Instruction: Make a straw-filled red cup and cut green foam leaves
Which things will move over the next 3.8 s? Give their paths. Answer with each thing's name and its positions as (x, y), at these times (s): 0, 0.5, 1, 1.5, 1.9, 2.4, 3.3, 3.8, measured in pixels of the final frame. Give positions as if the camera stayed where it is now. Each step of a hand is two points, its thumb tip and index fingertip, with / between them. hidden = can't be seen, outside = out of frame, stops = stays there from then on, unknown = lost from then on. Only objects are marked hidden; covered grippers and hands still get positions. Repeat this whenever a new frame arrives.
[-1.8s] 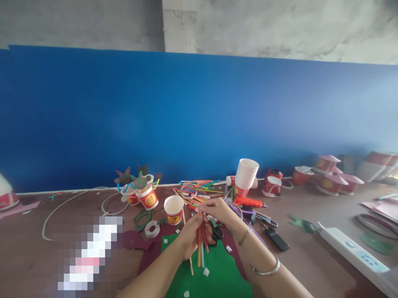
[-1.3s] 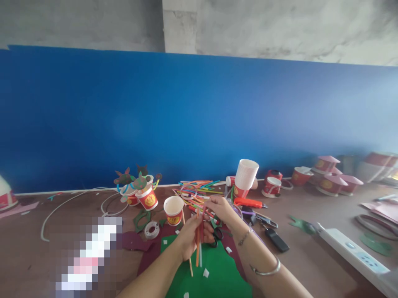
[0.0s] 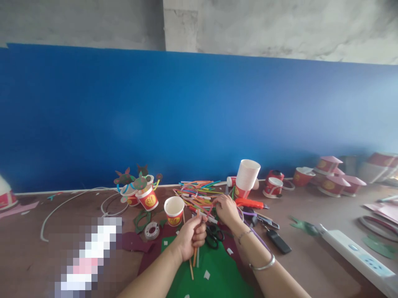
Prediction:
single orange straw: hidden hidden hidden hidden hidden (219, 176) (203, 240) (202, 242)
left hand: (202, 215)/(205, 220) (202, 216)/(206, 220) (201, 216)/(205, 220) (202, 216)/(205, 219) (203, 215)/(205, 219) (202, 216)/(205, 218) (205, 217)/(208, 224) (208, 223)/(211, 228)
right hand: (220, 205)/(212, 205) (223, 205)/(215, 202) (216, 204)/(209, 203) (213, 186)/(208, 182) (212, 184)/(209, 185) (219, 182)/(217, 182) (206, 210)/(208, 224) (204, 212)/(204, 224)

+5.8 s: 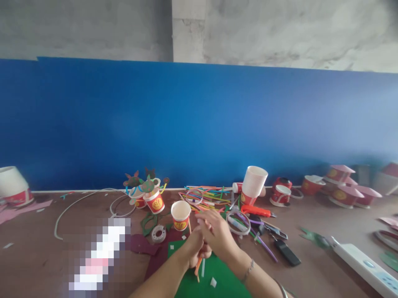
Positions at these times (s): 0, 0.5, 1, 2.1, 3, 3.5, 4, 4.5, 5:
bundle of orange straws: (199, 255) (207, 231) (199, 239) (201, 241) (201, 241) (201, 241) (199, 239) (197, 228) (199, 229)
roll of clear tape: (159, 234) (185, 221) (211, 208) (217, 227) (217, 228) (217, 229) (216, 226) (215, 222) (216, 222)
left hand: (211, 222)/(208, 235) (212, 225)/(211, 233) (205, 215)/(204, 226) (215, 224)/(212, 220) (219, 227)/(216, 223) (219, 229)/(216, 225) (213, 223)/(211, 220) stops
right hand: (200, 220)/(193, 218) (159, 241)/(157, 238) (213, 206)/(210, 211) (218, 222)/(215, 225) (220, 225)/(218, 231) (222, 227)/(220, 231) (220, 225)/(216, 228) (215, 226)/(213, 227) (216, 230)/(213, 226)

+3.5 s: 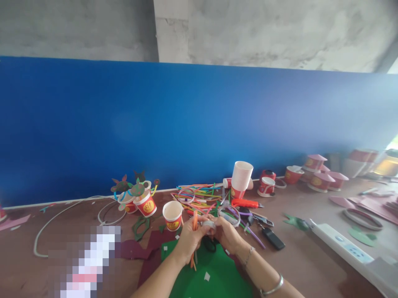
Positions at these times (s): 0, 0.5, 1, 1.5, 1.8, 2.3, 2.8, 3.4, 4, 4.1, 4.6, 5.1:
bundle of orange straws: (194, 238) (193, 237) (190, 226) (192, 227) (192, 228) (190, 228) (192, 235) (194, 238) (199, 249) (199, 251) (197, 252) (196, 241)
roll of clear tape: (209, 225) (209, 222) (207, 219) (208, 219) (208, 219) (206, 219) (208, 221) (213, 218) (214, 213) (212, 216) (211, 217) (216, 214)
left hand: (211, 225)/(209, 222) (205, 220)/(204, 217) (203, 217)/(201, 218) (202, 219)/(201, 219) (202, 220)/(201, 222) (201, 216)/(200, 221) (202, 217)/(200, 223) (197, 212)/(204, 220) (212, 229)/(214, 240) (212, 231)/(217, 243) (212, 233)/(217, 247) (205, 218)/(204, 230)
right hand: (214, 223)/(213, 227) (213, 221)/(208, 225) (207, 223)/(206, 224) (209, 226)/(206, 222) (210, 226)/(206, 223) (206, 224)/(205, 218) (206, 222)/(204, 215) (212, 211)/(210, 215) (210, 211)/(209, 211) (209, 213)/(207, 213) (206, 216)/(207, 213) (212, 209)/(212, 214)

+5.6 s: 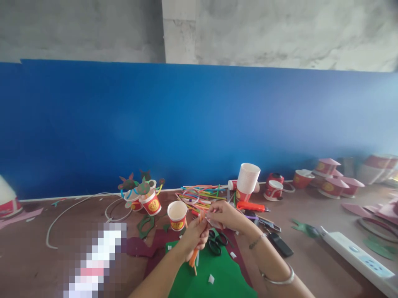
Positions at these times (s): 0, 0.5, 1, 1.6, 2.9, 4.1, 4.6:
bundle of orange straws: (198, 240) (198, 238) (199, 243) (198, 237) (199, 234) hidden (196, 230)
roll of clear tape: (213, 217) (212, 213) (209, 207) (209, 205) (212, 211) (212, 222) (210, 221)
right hand: (206, 216)/(210, 222) (207, 207)/(210, 213) (202, 215)/(204, 204) (203, 210)/(204, 201) (206, 206)/(207, 207) (205, 215)/(206, 220) (203, 214)/(201, 219)

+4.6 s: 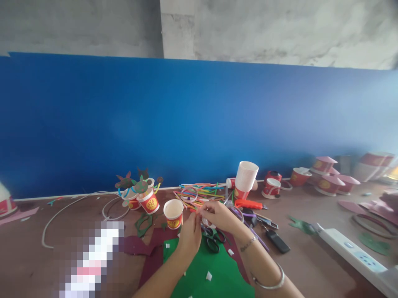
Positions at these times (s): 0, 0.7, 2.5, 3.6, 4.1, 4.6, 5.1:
bundle of orange straws: (194, 228) (194, 225) (195, 233) (195, 237) (196, 236) (202, 236) (198, 231)
left hand: (200, 214)/(203, 221) (200, 218)/(204, 216) (202, 212)/(200, 221) (210, 216)/(210, 234) (213, 219)/(212, 241) (216, 233)/(217, 242) (211, 220)/(209, 226)
right hand: (201, 212)/(199, 217) (198, 209)/(207, 222) (205, 220)/(200, 212) (207, 212)/(202, 214) (205, 218)/(199, 205) (206, 220)/(204, 212) (206, 213)/(205, 214)

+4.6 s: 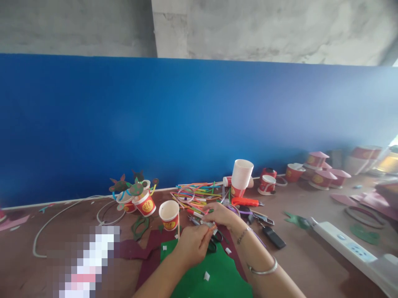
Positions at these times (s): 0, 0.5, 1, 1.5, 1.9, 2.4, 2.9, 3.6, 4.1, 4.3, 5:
bundle of orange straws: (199, 236) (195, 232) (195, 234) (191, 241) (191, 241) (188, 241) (190, 235) (193, 236) (194, 236) (195, 237) (196, 241)
roll of clear tape: (208, 219) (210, 220) (208, 218) (202, 215) (203, 212) (201, 216) (207, 217) stops
left hand: (213, 232)/(214, 241) (208, 220)/(206, 226) (212, 221)/(205, 229) (210, 222)/(207, 231) (208, 218)/(206, 228) (203, 217)/(206, 227) (200, 215)/(196, 220) (199, 213)/(197, 219) (202, 215)/(199, 220) (204, 217)/(200, 221) (216, 235)/(209, 233)
right hand: (203, 220)/(201, 212) (203, 213)/(202, 213) (200, 214)/(200, 209) (200, 215)/(197, 204) (196, 214)/(196, 203) (194, 214)/(193, 206) (207, 217)/(202, 211) (213, 218)/(207, 213) (212, 221)/(202, 211) (211, 225)/(196, 212) (202, 209)/(200, 207)

